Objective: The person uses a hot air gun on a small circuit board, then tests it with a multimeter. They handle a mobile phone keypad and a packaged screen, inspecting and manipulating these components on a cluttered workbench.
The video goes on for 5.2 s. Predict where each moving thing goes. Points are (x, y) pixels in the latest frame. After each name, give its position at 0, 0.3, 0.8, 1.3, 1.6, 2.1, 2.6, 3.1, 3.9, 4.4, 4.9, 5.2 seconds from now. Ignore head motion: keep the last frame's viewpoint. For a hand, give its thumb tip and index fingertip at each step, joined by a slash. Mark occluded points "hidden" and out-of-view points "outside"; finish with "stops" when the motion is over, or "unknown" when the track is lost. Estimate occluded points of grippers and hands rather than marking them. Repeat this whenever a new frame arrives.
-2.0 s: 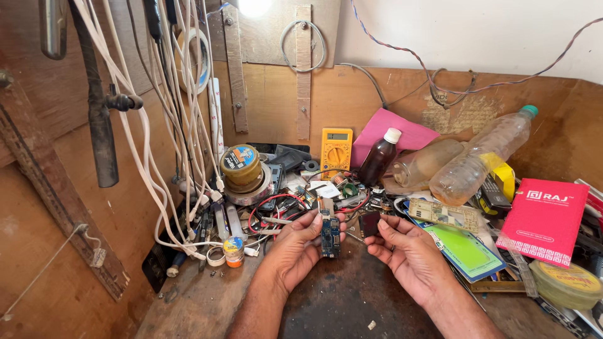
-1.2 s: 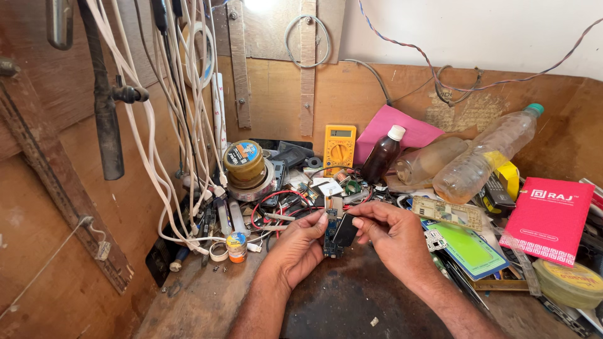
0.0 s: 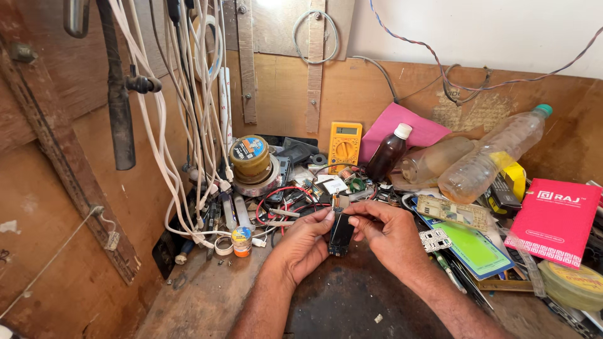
right hand: (353, 222)/(346, 212) (349, 227)/(348, 211) (346, 226)/(345, 208) (350, 241)/(341, 211) (352, 242)/(343, 210) (351, 237)/(341, 213) (352, 235)/(344, 210) (345, 240)/(345, 209) (345, 244)/(345, 210) (349, 234)/(343, 210) stops

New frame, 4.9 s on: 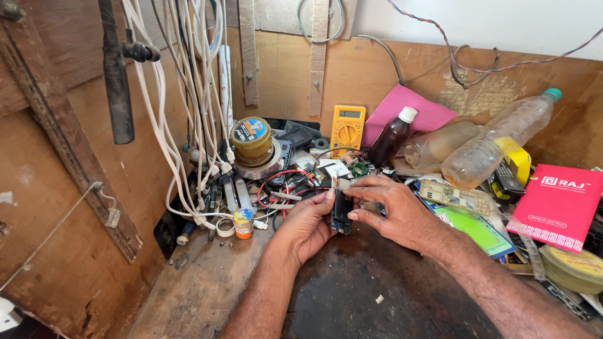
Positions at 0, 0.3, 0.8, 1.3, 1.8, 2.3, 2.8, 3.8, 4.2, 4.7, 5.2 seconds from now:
phone circuit board with screen and blue keypad: (339, 207) (339, 207) (337, 207) (339, 208) (338, 208) (338, 209) (337, 209) (336, 210) (336, 211) (338, 208) (349, 195)
black phone battery: (343, 208) (342, 208) (341, 207) (342, 209) (342, 210) (343, 209) (342, 209) (342, 213) (342, 215) (345, 210) (355, 194)
left hand: (331, 193)/(344, 191) (330, 192)/(344, 192) (330, 191)/(344, 192) (330, 192)/(345, 193) (330, 191)/(345, 194) (332, 191)/(346, 187) (331, 191)/(339, 177) (334, 193)/(339, 182) (334, 191)/(342, 183) (330, 188)/(345, 194) (344, 207)/(344, 193)
right hand: (351, 218)/(345, 194) (353, 220)/(343, 195) (353, 220)/(345, 193) (353, 224)/(346, 194) (348, 232)/(346, 195) (350, 232)/(351, 175) (348, 230)/(354, 176) (348, 228)/(344, 194) (341, 246)/(346, 194) (342, 237)/(344, 194) (357, 210)/(354, 193)

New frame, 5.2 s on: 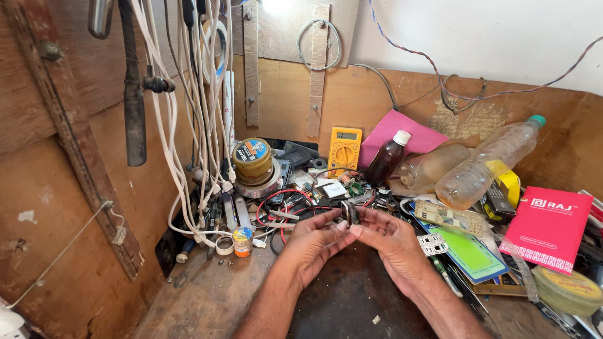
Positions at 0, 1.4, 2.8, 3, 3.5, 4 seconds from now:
phone circuit board with screen and blue keypad: (347, 215) (364, 211) (346, 210) (331, 221) (334, 229) (334, 229)
left hand: (342, 226)/(342, 213) (369, 215)/(345, 198) (348, 212)/(339, 206) (336, 227)/(327, 213) (336, 236)/(331, 222) (338, 235)/(332, 222)
right hand: (355, 231)/(351, 213) (391, 219)/(375, 215) (400, 215)/(374, 205) (395, 212)/(366, 208) (435, 258)/(439, 254) (449, 294)/(467, 296)

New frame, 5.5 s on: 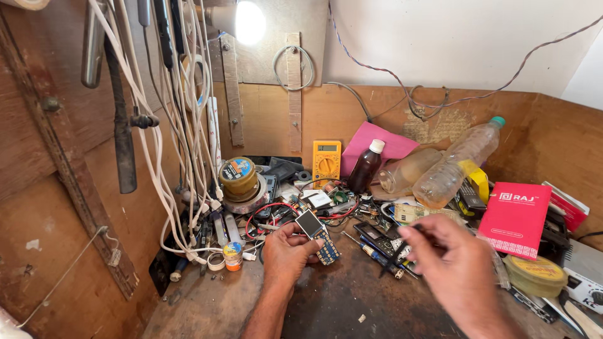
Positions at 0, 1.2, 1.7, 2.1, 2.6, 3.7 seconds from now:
black tweezers: (399, 252) (376, 233) (375, 239) stops
right hand: (406, 235)/(408, 232) (371, 231)/(367, 226) (365, 239)/(362, 234) stops

